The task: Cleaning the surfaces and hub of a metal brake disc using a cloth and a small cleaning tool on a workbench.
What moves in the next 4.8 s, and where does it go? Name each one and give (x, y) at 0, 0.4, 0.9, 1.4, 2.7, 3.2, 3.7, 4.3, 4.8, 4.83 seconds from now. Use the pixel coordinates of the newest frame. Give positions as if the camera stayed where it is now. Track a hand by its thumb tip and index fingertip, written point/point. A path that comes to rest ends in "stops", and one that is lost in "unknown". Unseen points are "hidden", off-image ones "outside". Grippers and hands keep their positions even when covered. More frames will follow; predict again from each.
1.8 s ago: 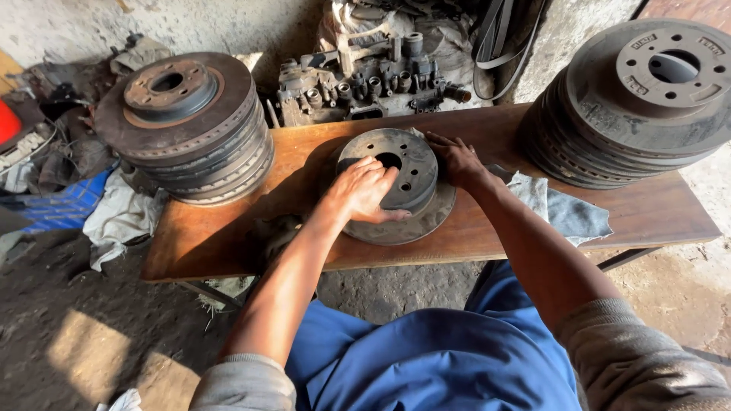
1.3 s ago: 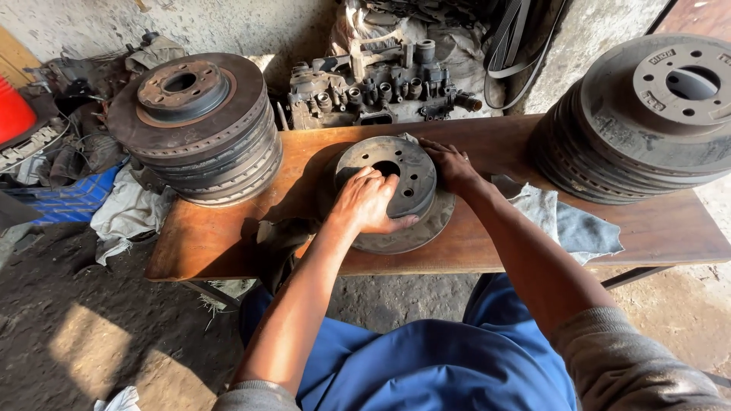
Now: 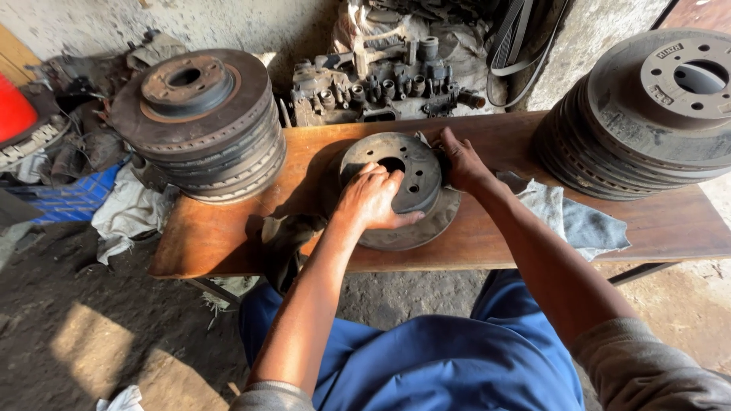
small dirty beige cloth: (442, 162) (446, 169) (450, 180) (454, 190) (457, 192) (446, 161) (455, 193) (450, 223) (445, 235) (445, 235)
right hand: (436, 161)/(431, 137) (434, 171)/(428, 140) (441, 180)/(439, 151) (451, 196)/(456, 172) (454, 188)/(445, 172) (440, 167)/(427, 147) (451, 190)/(447, 177) (445, 215)/(442, 197) (439, 228)/(437, 211) (440, 228)/(437, 211)

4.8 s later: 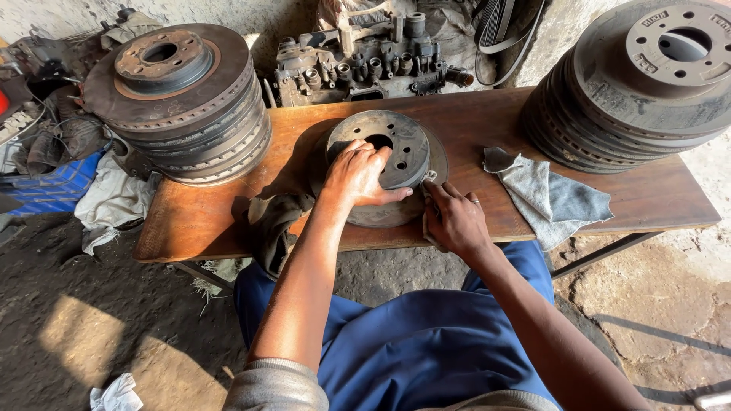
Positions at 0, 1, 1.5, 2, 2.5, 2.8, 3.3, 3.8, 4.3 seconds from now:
grey metal brake disc: (380, 166) (382, 165) (380, 166) (380, 166) (380, 166) (379, 165) (380, 166) (368, 160) (366, 160)
small dirty beige cloth: (433, 210) (435, 142) (439, 167) (435, 194) (429, 208) (444, 168) (442, 144) (433, 129) (429, 146)
left hand: (406, 199)/(386, 160) (406, 200)/(385, 162) (406, 200)/(384, 164) (406, 198)/(384, 162) (408, 199)/(387, 160) (405, 199)/(385, 160) (407, 199)/(382, 166) (410, 176)/(375, 159) (412, 176)/(376, 158)
right hand: (427, 203)/(424, 186) (433, 147)/(424, 129) (433, 169)/(429, 153) (426, 206)/(425, 184) (424, 225)/(414, 205) (454, 159)/(453, 143) (436, 156)/(426, 132) (418, 148)/(409, 130) (423, 170)/(423, 168)

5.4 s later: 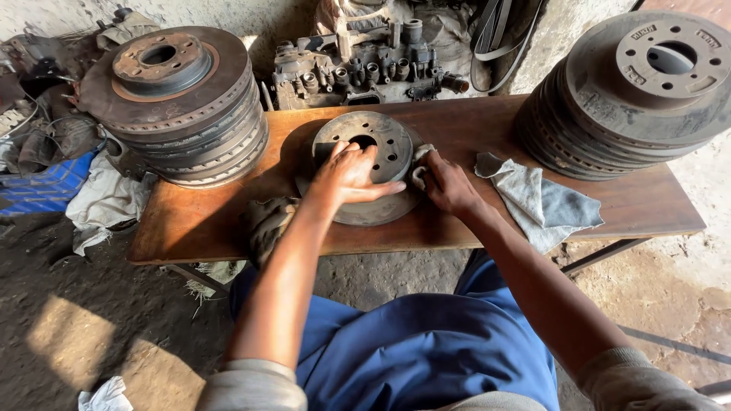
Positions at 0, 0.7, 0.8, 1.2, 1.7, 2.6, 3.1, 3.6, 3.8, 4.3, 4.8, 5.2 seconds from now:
small dirty beige cloth: (423, 167) (416, 136) (414, 132) (414, 129) (421, 154) (414, 198) (441, 140) (417, 143) (412, 137) (417, 156) (419, 165) (420, 152)
right hand: (426, 178)/(422, 168) (411, 146)/(397, 114) (410, 143)/(395, 117) (410, 150)/(392, 122) (415, 171)/(407, 144) (415, 221)/(402, 200) (455, 140)/(459, 127) (412, 154)/(407, 138) (408, 153)/(401, 134) (414, 174)/(406, 152) (408, 184)/(409, 167) (411, 166)/(409, 149)

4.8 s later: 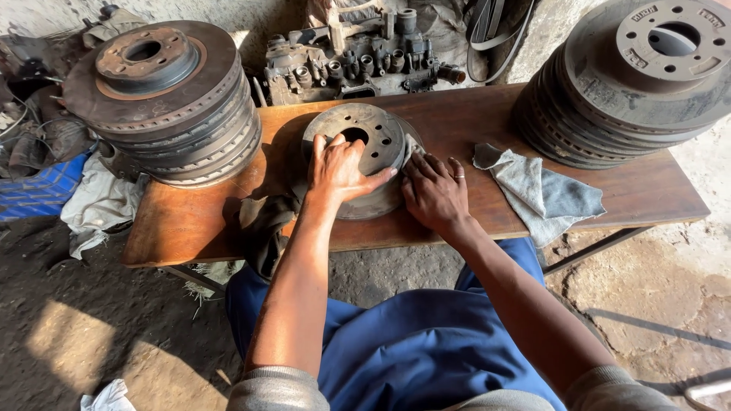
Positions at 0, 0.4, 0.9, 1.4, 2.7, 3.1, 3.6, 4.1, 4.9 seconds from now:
small dirty beige cloth: (416, 160) (417, 146) (407, 126) (414, 147) (435, 137) (415, 127) (410, 136) (416, 161) (424, 189)
right hand: (406, 179)/(406, 162) (408, 161)/(406, 144) (402, 144)/(396, 132) (410, 166)/(403, 148) (442, 134)/(440, 121) (412, 143)/(402, 127) (414, 156)/(402, 142) (422, 181)/(421, 168) (432, 195)/(434, 178)

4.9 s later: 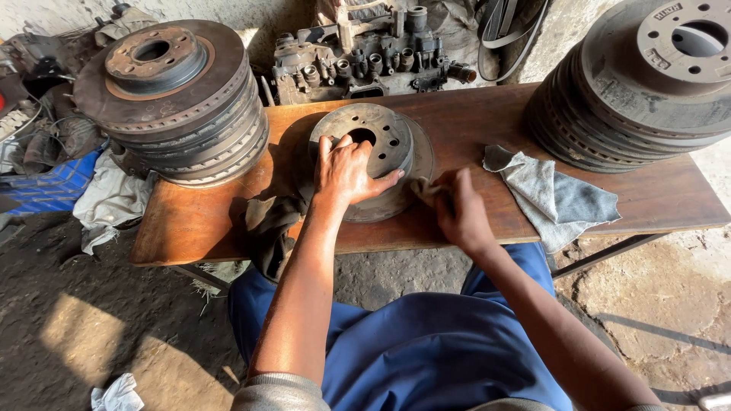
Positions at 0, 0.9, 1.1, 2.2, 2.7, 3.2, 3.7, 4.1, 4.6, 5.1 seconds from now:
grey metal brake disc: (364, 160) (347, 156) stops
small dirty beige cloth: (432, 192) (399, 127) (397, 125) (406, 145) (408, 163) (403, 181) (389, 209) (441, 179) (409, 153) (404, 141)
left hand: (400, 177)/(365, 164) (397, 150)/(361, 151) (391, 153)/(354, 152) (392, 161)/(354, 155) stops
right hand: (440, 198)/(442, 181) (405, 148)/(390, 127) (408, 150)/(396, 120) (402, 155)/(397, 142) (411, 172)/(400, 161) (410, 191)/(394, 180) (400, 226)/(382, 215) (431, 171)/(437, 167) (404, 164)/(405, 150) (406, 149)/(395, 130)

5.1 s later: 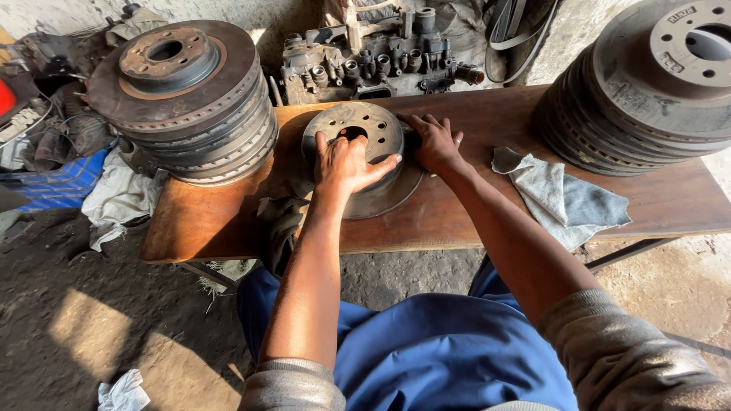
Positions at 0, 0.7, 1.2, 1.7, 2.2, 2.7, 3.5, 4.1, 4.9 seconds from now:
small dirty beige cloth: (413, 139) (414, 167) (400, 195) (408, 180) (413, 156) (399, 185) (466, 196) (438, 167) (410, 155)
left hand: (401, 158)/(363, 155) (401, 157)/(363, 153) (400, 157)/(364, 154) (401, 156)/(364, 153) (400, 158)/(364, 154) (401, 157)/(364, 155) (400, 148)/(363, 153) (407, 135)/(358, 134) (386, 173)/(356, 157)
right hand: (415, 147)/(405, 128) (408, 172)/(410, 161) (391, 195)/(391, 187) (403, 186)/(406, 176) (410, 160)/(419, 152) (398, 187)/(404, 181) (470, 163)/(478, 171) (430, 149)/(445, 127) (416, 167)/(411, 111)

